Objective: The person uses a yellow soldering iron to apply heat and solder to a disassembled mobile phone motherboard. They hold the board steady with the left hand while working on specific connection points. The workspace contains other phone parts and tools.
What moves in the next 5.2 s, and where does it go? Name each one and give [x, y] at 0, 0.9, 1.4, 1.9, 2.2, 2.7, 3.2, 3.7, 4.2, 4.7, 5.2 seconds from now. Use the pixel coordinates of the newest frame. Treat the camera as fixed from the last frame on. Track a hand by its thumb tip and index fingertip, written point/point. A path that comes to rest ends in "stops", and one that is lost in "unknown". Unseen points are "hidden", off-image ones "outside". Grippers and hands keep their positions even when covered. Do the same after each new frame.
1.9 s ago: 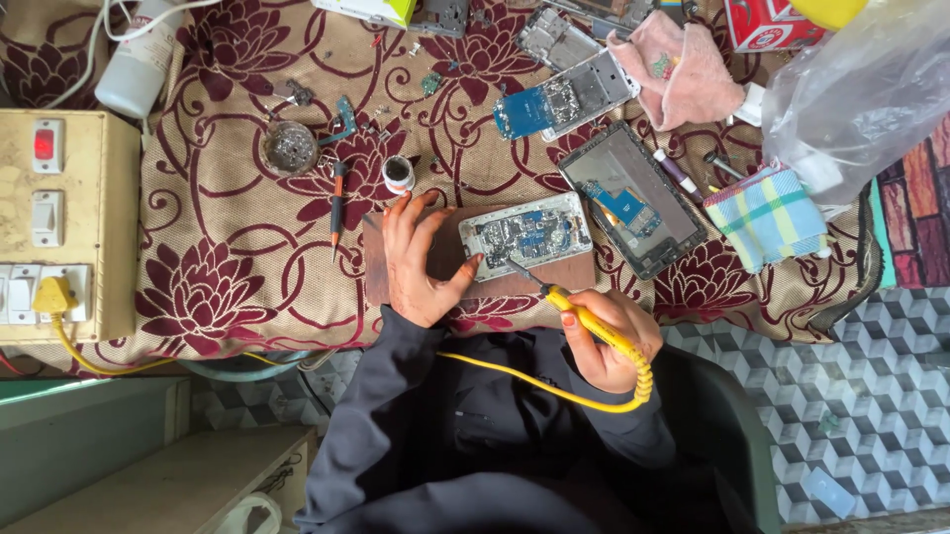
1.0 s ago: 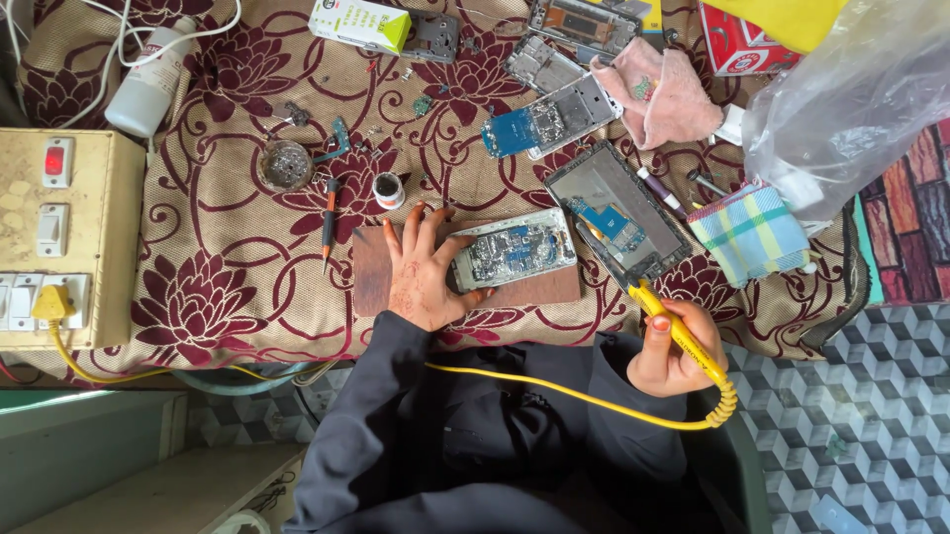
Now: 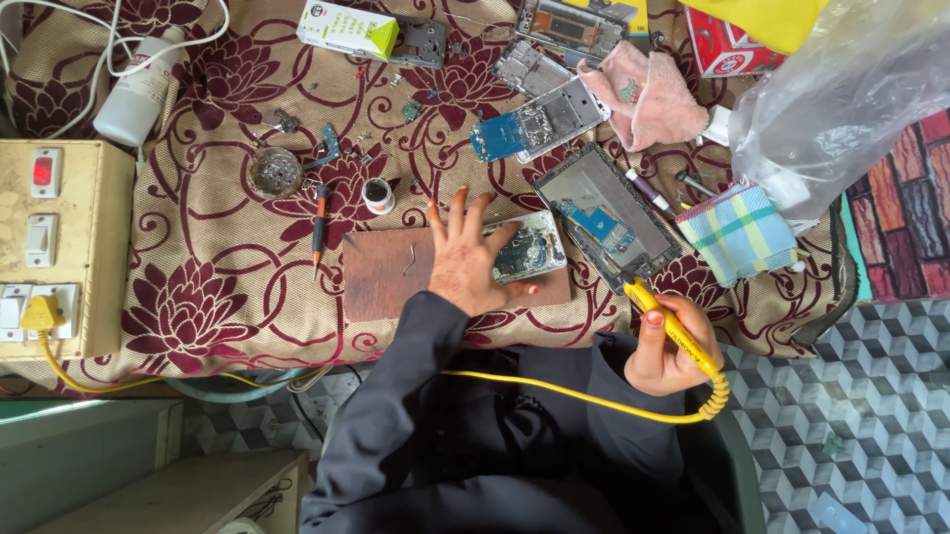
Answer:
yellow soldering iron: [658, 311] [675, 311] [679, 312] [686, 313] [705, 319] [699, 319] [707, 320] [704, 318] [649, 311] [623, 303] [612, 307]
blue motherboard covered in silver components: [517, 249] [535, 252] [518, 227] [495, 128] [489, 137] stops
flat blue circuit board: [597, 224] [597, 224] [597, 224] [597, 224] [597, 224] [597, 224] [607, 224] [500, 236] [496, 244] [486, 241] [486, 241]
left hand: [532, 292]/[516, 224] [534, 246]/[534, 227] [499, 211]/[502, 208] [458, 110]/[453, 106] [532, 189]/[540, 171] [551, 207]/[562, 189] [568, 194]/[575, 188] [468, 248]/[467, 231] [473, 289]/[460, 227] [468, 282]/[455, 234] [436, 252]/[430, 231]
right hand: [657, 307]/[669, 296] [673, 306]/[685, 295] [678, 306]/[690, 297] [689, 309]/[698, 298] [716, 324]/[721, 311] [709, 324]/[715, 311] [718, 331]/[725, 315] [715, 330]/[722, 314] [647, 310]/[657, 294] [624, 301]/[636, 289] [609, 305]/[621, 292]

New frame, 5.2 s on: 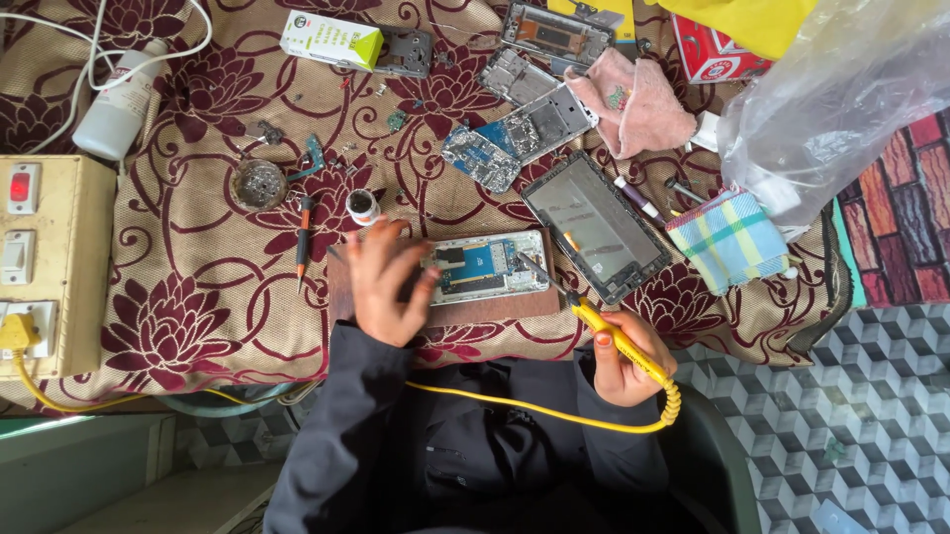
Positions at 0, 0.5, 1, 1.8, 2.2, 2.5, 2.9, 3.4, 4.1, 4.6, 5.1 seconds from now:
yellow soldering iron: [603, 326] [602, 325] [599, 307] [582, 302] [583, 301] [583, 299] [576, 297] [583, 297] stops
short piece of solder wire: [398, 269] [398, 269] [400, 262] [414, 246] [439, 248] [466, 252] [483, 247] [484, 249] [483, 246] [492, 240] [490, 242]
left hand: [427, 271]/[421, 250] [391, 298]/[379, 269] [386, 263]/[382, 256] [408, 251]/[402, 232] [424, 248]/[417, 238] [452, 257]/[445, 248] [471, 254]/[465, 243] [472, 258]/[466, 253] [473, 257]/[468, 248] [479, 247]/[479, 240] [477, 249]/[475, 244]
right hand: [600, 325]/[612, 311] [603, 326]/[615, 311] [594, 305]/[607, 293] [575, 297]/[587, 283] [578, 299]/[589, 285] [578, 296]/[588, 282] [571, 296]/[582, 282] [578, 293]/[590, 278] stops

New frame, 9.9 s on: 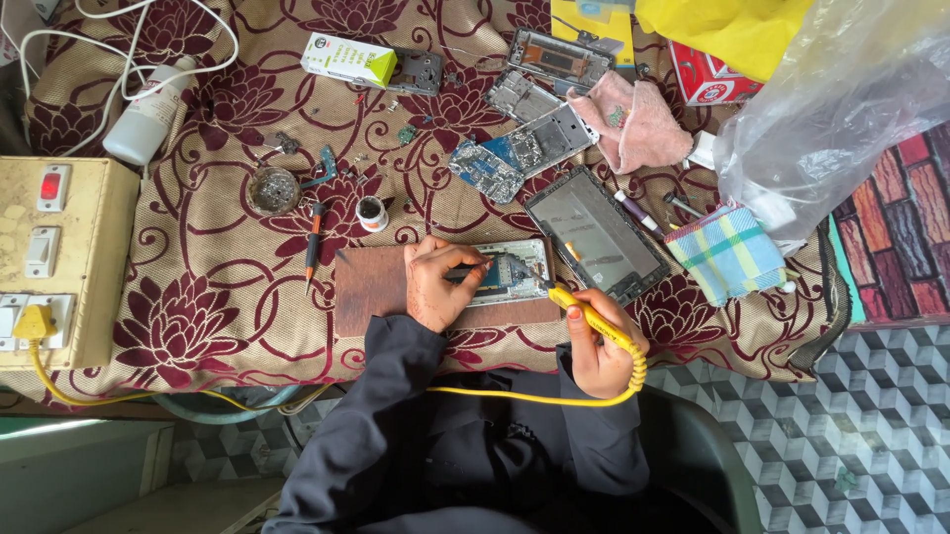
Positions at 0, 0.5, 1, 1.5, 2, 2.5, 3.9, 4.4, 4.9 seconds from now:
yellow soldering iron: [577, 307] [579, 308] [590, 323] stops
left hand: [484, 270]/[480, 266] [485, 270]/[481, 266] [484, 271]/[480, 267] [484, 272]/[480, 268] [485, 273]/[481, 269] [489, 283]/[486, 277] [488, 286]/[485, 279] [488, 285]/[485, 278] [490, 285]/[491, 285]
right hand: [573, 305]/[582, 291] [573, 308]/[583, 293] [585, 317]/[597, 305] stops

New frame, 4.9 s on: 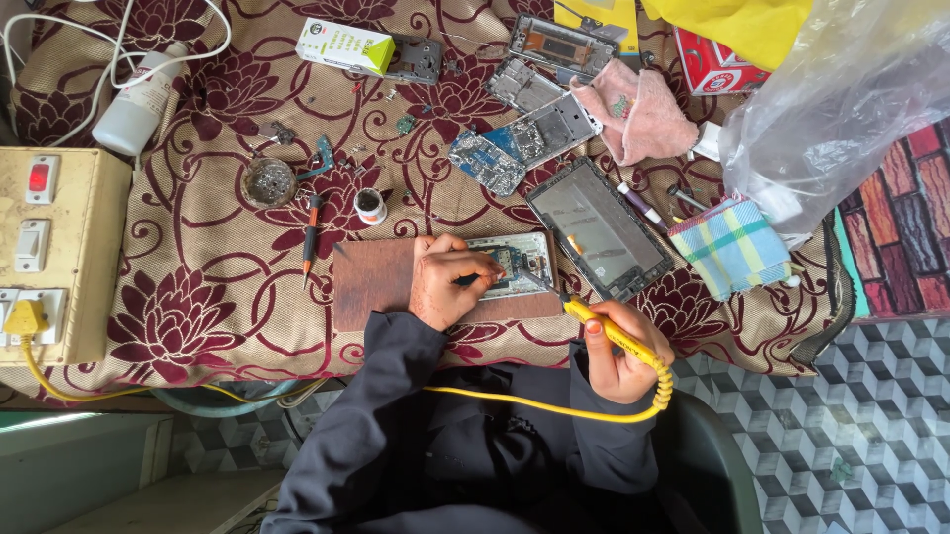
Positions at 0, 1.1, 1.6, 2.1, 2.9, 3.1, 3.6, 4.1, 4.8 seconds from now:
yellow soldering iron: [594, 319] [585, 303] [582, 305] [584, 305] [583, 306] [583, 301] [580, 300] [585, 302] [587, 307]
right hand: [590, 314]/[601, 303] [576, 299]/[589, 285] [575, 300]/[587, 287] [577, 300]/[590, 288] [576, 302]/[588, 288] [576, 299]/[590, 285] [574, 299]/[586, 285] [577, 300]/[590, 286] [577, 305]/[592, 290]

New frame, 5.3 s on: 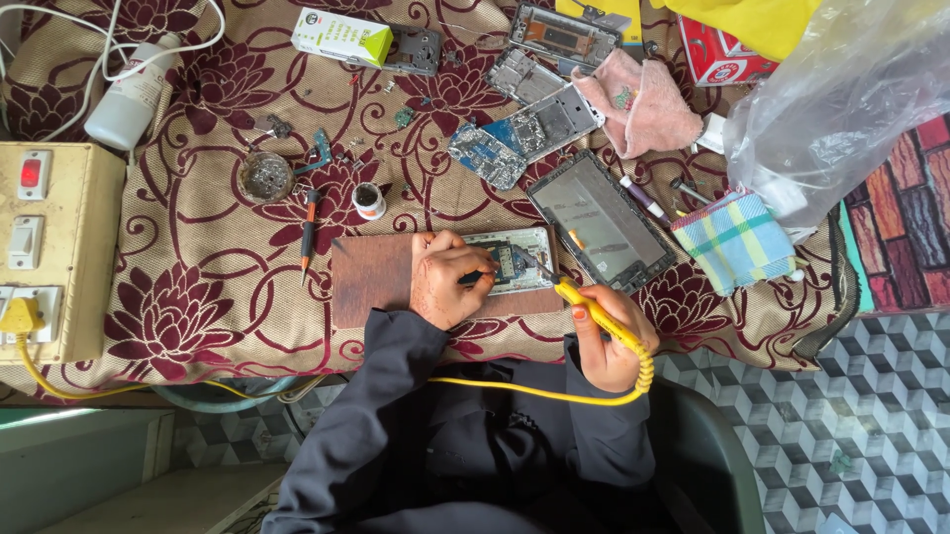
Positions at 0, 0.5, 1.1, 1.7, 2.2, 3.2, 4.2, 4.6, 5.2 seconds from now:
yellow soldering iron: [583, 303] [583, 308] [581, 297] [591, 262] [593, 272] [594, 278] [606, 264] [618, 253] [615, 257]
right hand: [577, 302]/[590, 288] [576, 305]/[588, 290] [570, 295]/[581, 277] [584, 252]/[589, 244] [593, 262]/[597, 253] [592, 269]/[599, 262] [618, 251]/[615, 251] [638, 236]/[629, 244] [632, 242]/[628, 247]

